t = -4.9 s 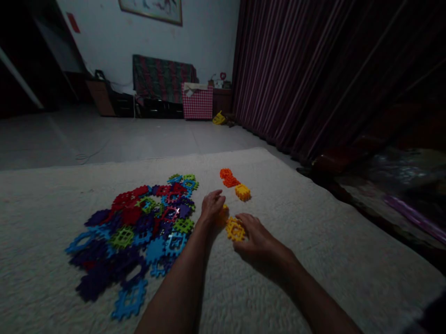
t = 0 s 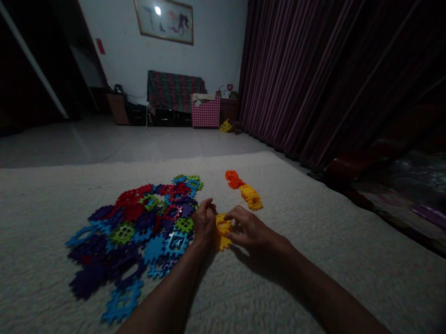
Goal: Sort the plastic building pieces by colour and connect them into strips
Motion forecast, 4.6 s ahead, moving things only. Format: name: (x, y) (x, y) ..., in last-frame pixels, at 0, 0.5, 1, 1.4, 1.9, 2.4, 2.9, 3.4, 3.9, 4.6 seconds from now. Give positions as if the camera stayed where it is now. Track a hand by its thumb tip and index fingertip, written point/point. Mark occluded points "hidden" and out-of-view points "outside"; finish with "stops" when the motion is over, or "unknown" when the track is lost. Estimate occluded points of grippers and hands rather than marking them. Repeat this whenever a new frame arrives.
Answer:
yellow plastic building piece: (224, 224) (226, 226) (243, 213) (255, 205) (256, 204) (256, 206) (256, 206) (256, 206) hidden hidden
solid yellow building piece: (224, 242) (224, 242) (224, 242) (224, 242) (224, 242) (223, 239) (237, 226) (256, 225) (258, 209) (260, 209)
left hand: (210, 208)/(213, 201) (210, 208)/(214, 201) (212, 209)/(215, 202) (212, 209)/(215, 202) (212, 209)/(215, 202) (212, 211)/(218, 202) (216, 226)/(223, 216) (225, 225)/(228, 216) (238, 242)/(234, 219) (230, 233)/(230, 219)

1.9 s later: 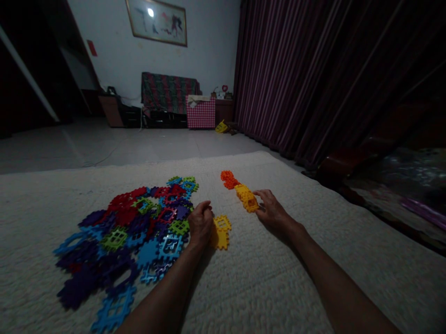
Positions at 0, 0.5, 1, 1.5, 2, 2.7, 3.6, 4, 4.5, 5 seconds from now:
solid yellow building piece: (220, 239) (219, 239) (233, 226) (252, 224) (254, 208) (255, 208) (255, 208) hidden hidden hidden
yellow window building piece: (222, 224) (222, 224) (222, 224) (222, 224) (229, 234) (227, 228) (231, 222) (254, 209) (255, 209) (257, 212)
left hand: (208, 210)/(211, 203) (208, 212)/(214, 203) (212, 227)/(219, 217) (221, 225)/(224, 217) (234, 243)/(230, 219) (226, 234)/(226, 220) (223, 218)/(227, 222) (221, 219)/(225, 216) stops
right hand: (258, 209)/(251, 195) (228, 240)/(221, 224) (242, 227)/(234, 221) (247, 221)/(255, 210) (252, 214)/(256, 197) (244, 227)/(234, 218) (227, 226)/(230, 207) (250, 214)/(257, 200) (251, 212)/(259, 200) (237, 221)/(232, 217)

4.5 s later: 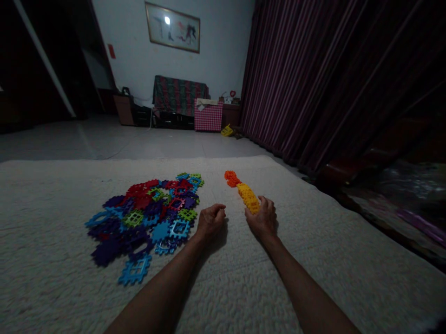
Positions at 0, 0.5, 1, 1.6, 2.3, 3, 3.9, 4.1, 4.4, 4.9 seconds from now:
green window building piece: (187, 214) (187, 214) (187, 214) (187, 214) (187, 214) (187, 214) (189, 211) (187, 210) (190, 204) (203, 200)
green plastic building piece: hidden hidden hidden hidden hidden hidden (162, 192) (162, 191) (164, 191) (170, 185)
left hand: (222, 211)/(226, 208) (221, 211)/(226, 206) (222, 215)/(228, 208) (186, 189)/(194, 185) (193, 207)/(196, 200) (175, 192)/(179, 189) (152, 186)/(154, 185) (155, 184)/(156, 183) (159, 187)/(161, 184) (167, 184)/(173, 180)
right hand: (250, 208)/(258, 197) (238, 214)/(233, 211) (238, 214)/(234, 213) (238, 215)/(233, 214) (228, 211)/(223, 209) (201, 200)/(194, 196) (181, 217)/(185, 210) (182, 216)/(185, 209) (187, 205)/(184, 201) unknown

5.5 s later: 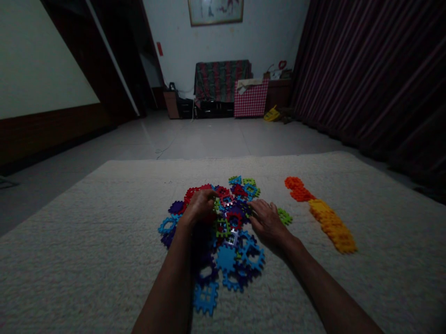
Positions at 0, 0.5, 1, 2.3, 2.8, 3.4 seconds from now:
solid green building piece: (257, 211) (264, 208) (275, 210) hidden hidden hidden
green plastic building piece: (222, 225) (222, 225) (228, 226) (284, 222) (284, 222) hidden
left hand: (210, 202)/(219, 197) (217, 221)/(226, 222) (216, 221)/(228, 221) (193, 204)/(194, 202) (194, 199)/(196, 200) (244, 188)/(245, 181)
right hand: (253, 217)/(246, 205) (275, 216)/(266, 197) (272, 210)/(261, 200) (270, 201)/(265, 193) (235, 197)/(239, 187) (249, 190)/(247, 183)

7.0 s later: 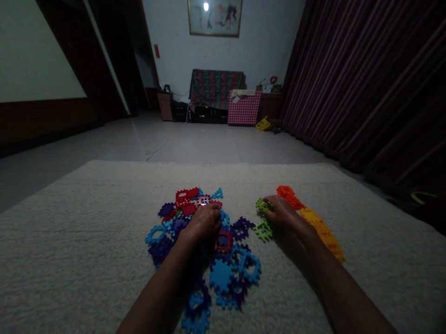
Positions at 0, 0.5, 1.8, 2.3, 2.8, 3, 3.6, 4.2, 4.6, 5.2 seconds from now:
green lattice building piece: hidden hidden hidden hidden hidden hidden (171, 239) (175, 239) (179, 237) (184, 224)
green plastic building piece: hidden hidden hidden hidden (202, 243) (203, 238) (196, 237) (178, 232) (182, 231) (188, 219)
left hand: (218, 221)/(218, 223) (195, 206)/(200, 202) (175, 221)/(181, 214) unknown
right hand: (267, 209)/(261, 202) (228, 254)/(226, 229) (229, 230)/(228, 220) (205, 245)/(204, 237) (211, 239)/(209, 239) (203, 239)/(206, 235) (205, 231)/(206, 229) (191, 225)/(194, 223) (188, 227)/(194, 228) (197, 220)/(204, 216)

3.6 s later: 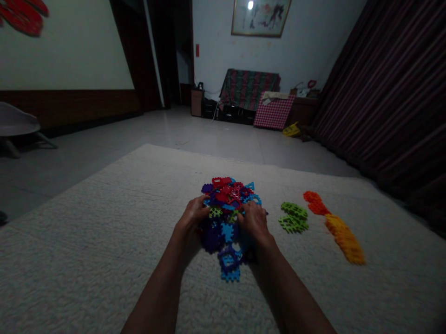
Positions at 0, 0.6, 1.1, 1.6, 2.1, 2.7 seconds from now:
green lattice building piece: (215, 212) (222, 211) (228, 209) (235, 200) (293, 222) (297, 232)
green plastic building piece: (234, 215) (229, 205) (230, 205) (237, 197) (295, 219) (296, 227)
left hand: (208, 211)/(212, 198) (217, 205)/(220, 195) (229, 206)/(229, 198) unknown
right hand: (240, 213)/(240, 212) (236, 203)/(236, 203) (232, 205)/(235, 207) (242, 201)/(244, 199) (299, 214)/(301, 214) (247, 204)/(242, 197)

